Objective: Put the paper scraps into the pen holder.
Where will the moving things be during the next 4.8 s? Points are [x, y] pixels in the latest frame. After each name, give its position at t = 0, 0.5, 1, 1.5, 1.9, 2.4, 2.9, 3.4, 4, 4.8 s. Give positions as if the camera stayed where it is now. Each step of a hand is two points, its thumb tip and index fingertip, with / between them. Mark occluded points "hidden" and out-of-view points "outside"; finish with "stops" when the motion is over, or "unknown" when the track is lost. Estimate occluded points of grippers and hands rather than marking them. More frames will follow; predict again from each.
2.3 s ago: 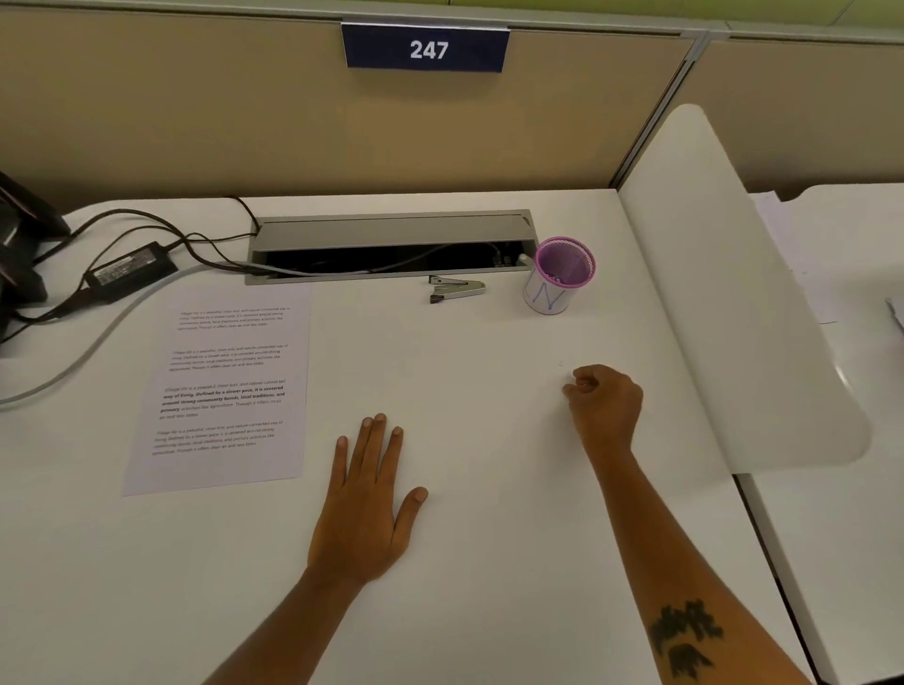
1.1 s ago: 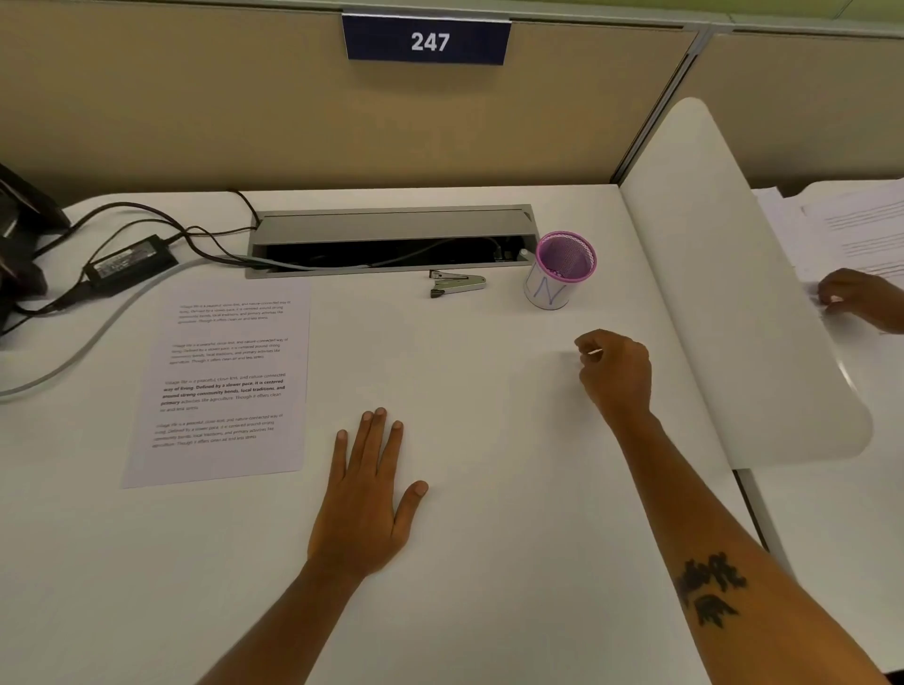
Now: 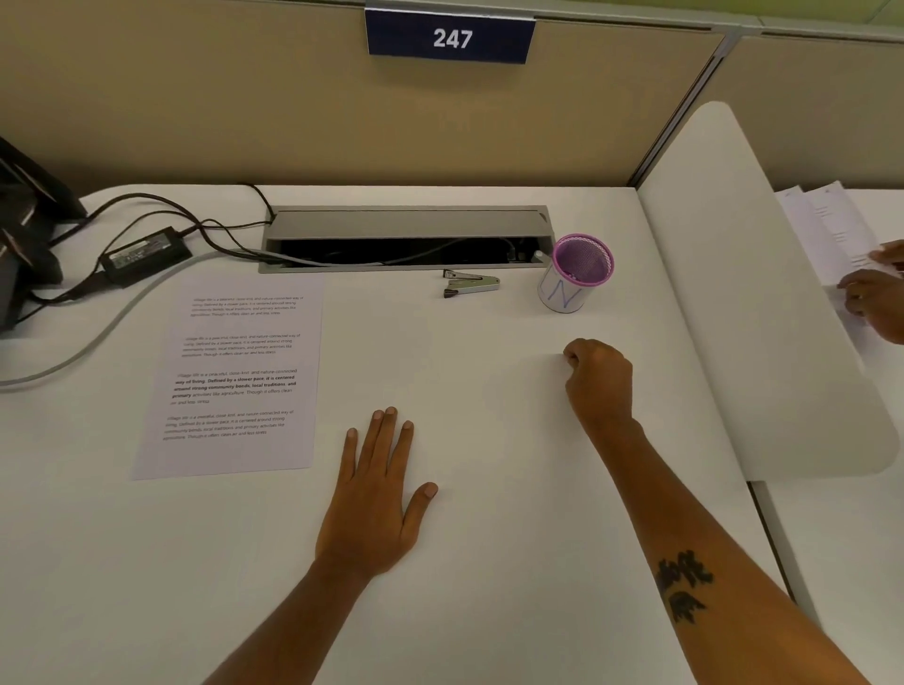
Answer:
tiny white paper scrap: [573, 360] [582, 360] [629, 288] [593, 239] [595, 237] hidden hidden hidden hidden hidden
right hand: [591, 376]/[573, 368] [593, 370]/[583, 353] [631, 279]/[633, 272] [593, 240]/[596, 234] [600, 244]/[594, 233] [608, 321]/[603, 308] [597, 383]/[575, 356] [603, 364]/[584, 348] [575, 364]/[571, 357] [590, 383]/[568, 360]

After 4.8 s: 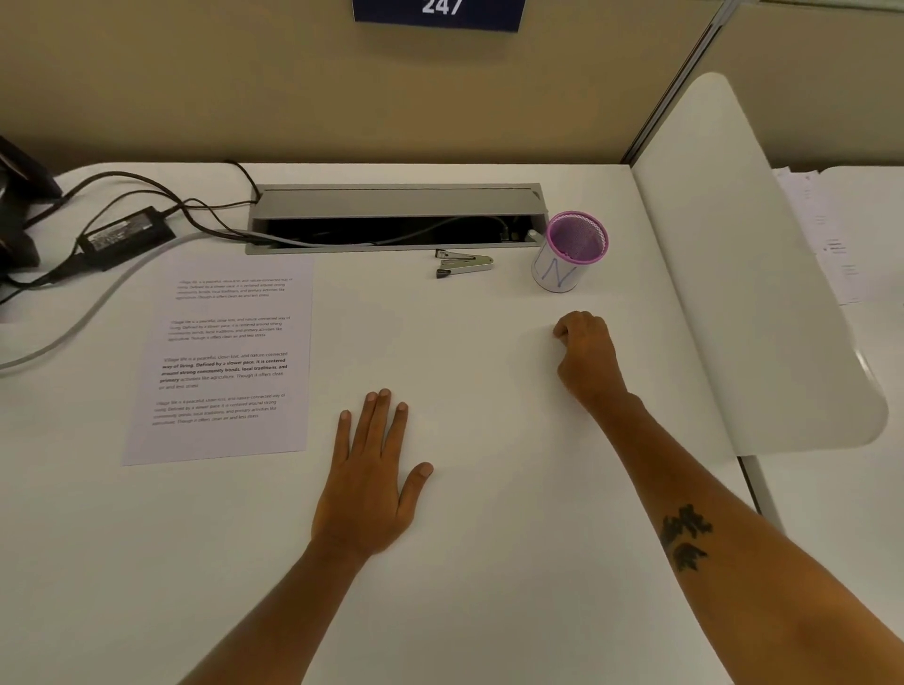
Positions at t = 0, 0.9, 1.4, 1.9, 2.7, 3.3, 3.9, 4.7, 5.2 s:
tiny white paper scrap: [559, 335] [574, 329] [590, 233] hidden hidden hidden hidden hidden hidden
tiny white paper scrap: hidden hidden hidden hidden hidden hidden [563, 348] [543, 333] [554, 317]
right hand: [585, 362]/[562, 340] [582, 332]/[580, 323] [596, 227]/[595, 221] [600, 226]/[599, 223] [533, 372]/[558, 330] [542, 367]/[544, 333] [542, 340]/[553, 339] [546, 336]/[552, 336] [554, 344]/[559, 330]

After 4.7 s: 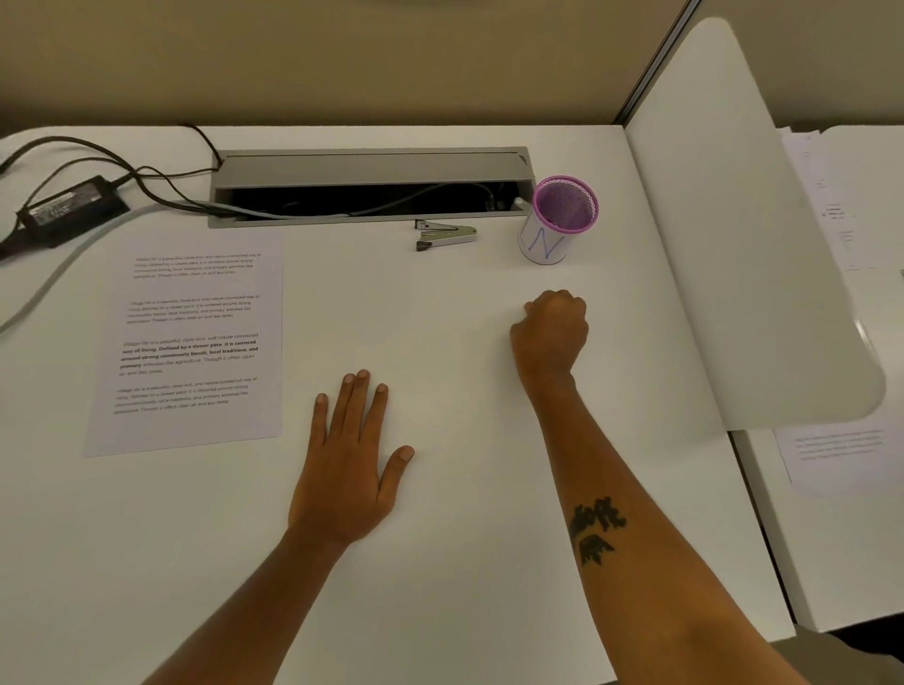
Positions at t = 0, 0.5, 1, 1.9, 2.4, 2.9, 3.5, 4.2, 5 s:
tiny white paper scrap: [530, 308] [541, 290] [578, 183] hidden hidden hidden hidden hidden hidden
tiny white paper scrap: hidden hidden hidden hidden [526, 306] [527, 305] [554, 264] [573, 192] hidden
right hand: [533, 310]/[539, 311] [542, 320]/[546, 305] [582, 179]/[586, 183] [562, 263]/[560, 263] [528, 309]/[531, 308] [535, 315]/[534, 308] [581, 291]/[559, 279] [578, 193]/[578, 186] [612, 209]/[599, 205]

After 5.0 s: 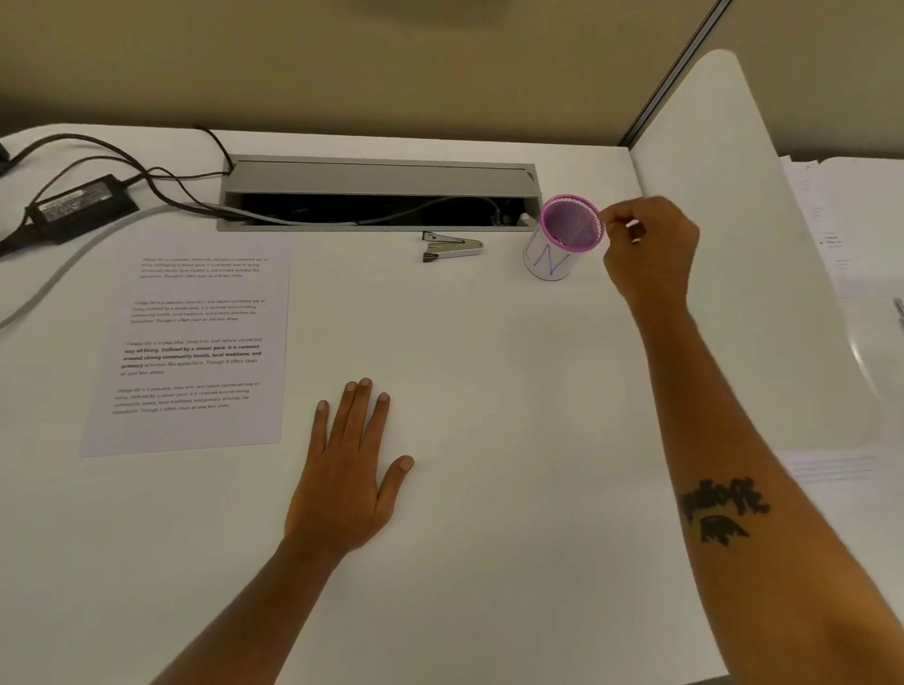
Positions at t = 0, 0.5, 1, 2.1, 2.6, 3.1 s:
tiny white paper scrap: hidden [530, 336] [532, 328] [581, 206] [583, 220] hidden
right hand: [618, 231]/[606, 225] [530, 343]/[537, 336] [540, 335]/[536, 332] [579, 221]/[593, 196] [583, 216]/[590, 208] [605, 249]/[617, 250]

